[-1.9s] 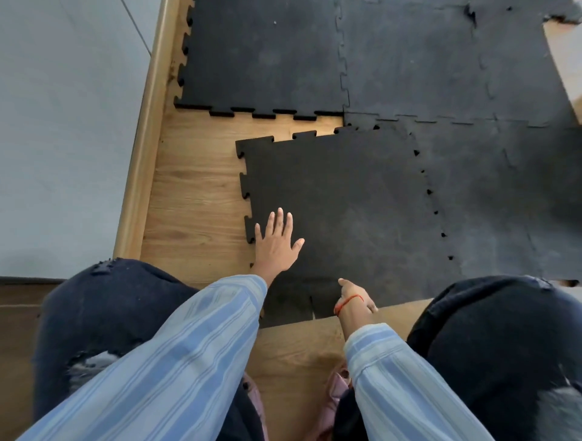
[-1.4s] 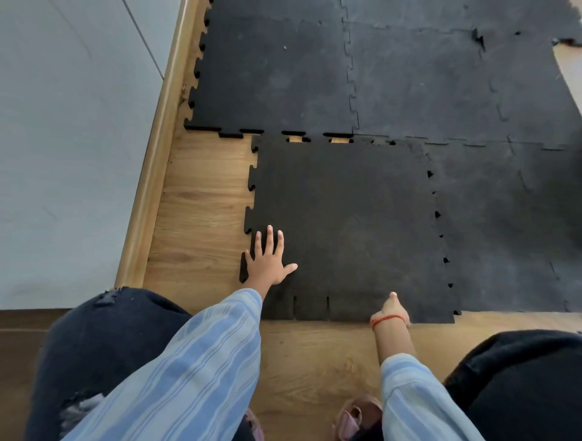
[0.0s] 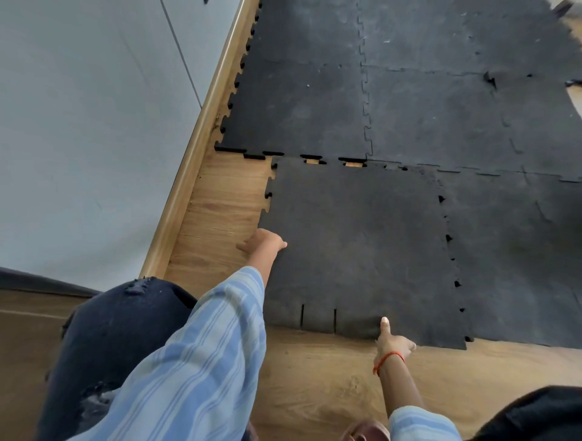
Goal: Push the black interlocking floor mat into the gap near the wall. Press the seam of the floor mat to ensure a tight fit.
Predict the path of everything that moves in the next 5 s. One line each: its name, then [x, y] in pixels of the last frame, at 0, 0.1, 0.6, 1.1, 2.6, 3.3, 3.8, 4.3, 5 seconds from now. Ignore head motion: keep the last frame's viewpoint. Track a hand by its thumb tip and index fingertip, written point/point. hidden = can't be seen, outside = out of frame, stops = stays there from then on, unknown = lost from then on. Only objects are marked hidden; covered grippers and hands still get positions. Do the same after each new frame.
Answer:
black interlocking floor mat tile: [355, 244] [355, 244] [316, 231] [299, 222] [307, 222] [295, 226] [291, 233] [290, 229] [289, 224]
left hand: [286, 240]/[260, 238] [284, 239]/[262, 242] [242, 209]/[218, 212] [246, 234]/[214, 230] [264, 215]/[224, 184] [251, 220]/[214, 193] [251, 221]/[214, 193] [272, 205]/[250, 168] [269, 191]/[268, 149]
right hand: [384, 318]/[410, 348] [384, 318]/[409, 349] [332, 300]/[343, 318] [311, 298]/[315, 306] [351, 209]/[395, 212] [344, 215]/[381, 217] [346, 230]/[382, 233] [310, 200]/[338, 184] [294, 182]/[320, 151]

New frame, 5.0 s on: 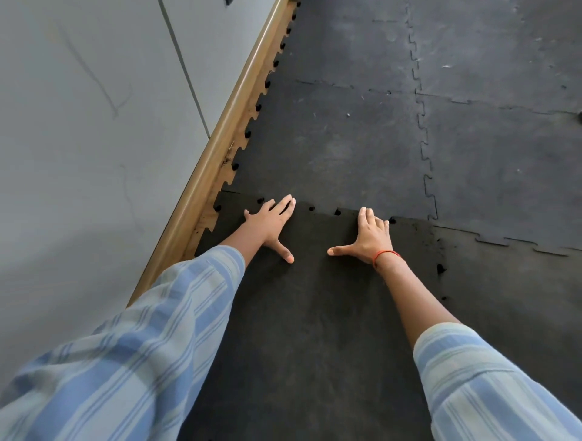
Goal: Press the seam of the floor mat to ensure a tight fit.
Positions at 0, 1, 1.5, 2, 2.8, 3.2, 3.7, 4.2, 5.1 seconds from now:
black interlocking floor mat tile: [316, 314] [316, 310] [313, 312] [310, 309] [315, 323] [311, 316] [307, 318] [310, 315] [304, 315]
left hand: [290, 263]/[293, 200] [285, 244]/[250, 199] [346, 257]/[334, 221] [355, 257]/[347, 223] [426, 284]/[407, 241] [433, 294]/[411, 245] [431, 294]/[412, 246] [438, 358]/[421, 273] [449, 386]/[425, 291]
right hand: [326, 252]/[364, 208] [321, 238]/[343, 216] [383, 245]/[405, 227] [394, 249]/[413, 231] [450, 308]/[467, 289] [446, 318]/[468, 297] [439, 361]/[460, 318] [444, 378]/[466, 334] outside/[490, 408]

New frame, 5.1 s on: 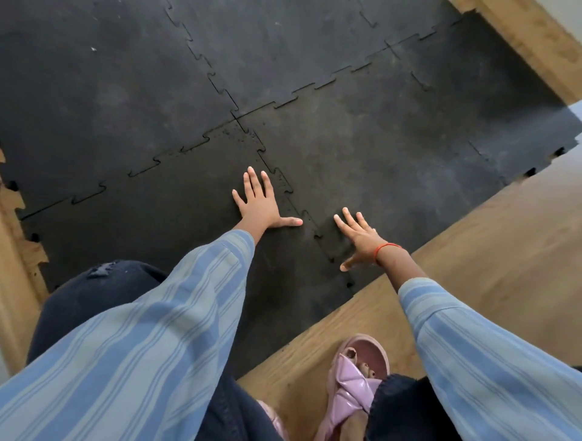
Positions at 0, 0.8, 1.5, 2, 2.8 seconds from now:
black interlocking floor mat tile: [186, 259] [186, 257] [192, 262] [190, 259] [197, 250]
left hand: [304, 223]/[259, 173] [303, 218]/[282, 183] [264, 197]/[260, 173] [235, 172]/[227, 150] [198, 181]/[180, 159]
right hand: [343, 271]/[336, 215] [320, 262]/[327, 230] [284, 222]/[285, 199] [245, 164]/[245, 142] [201, 162]/[207, 137]

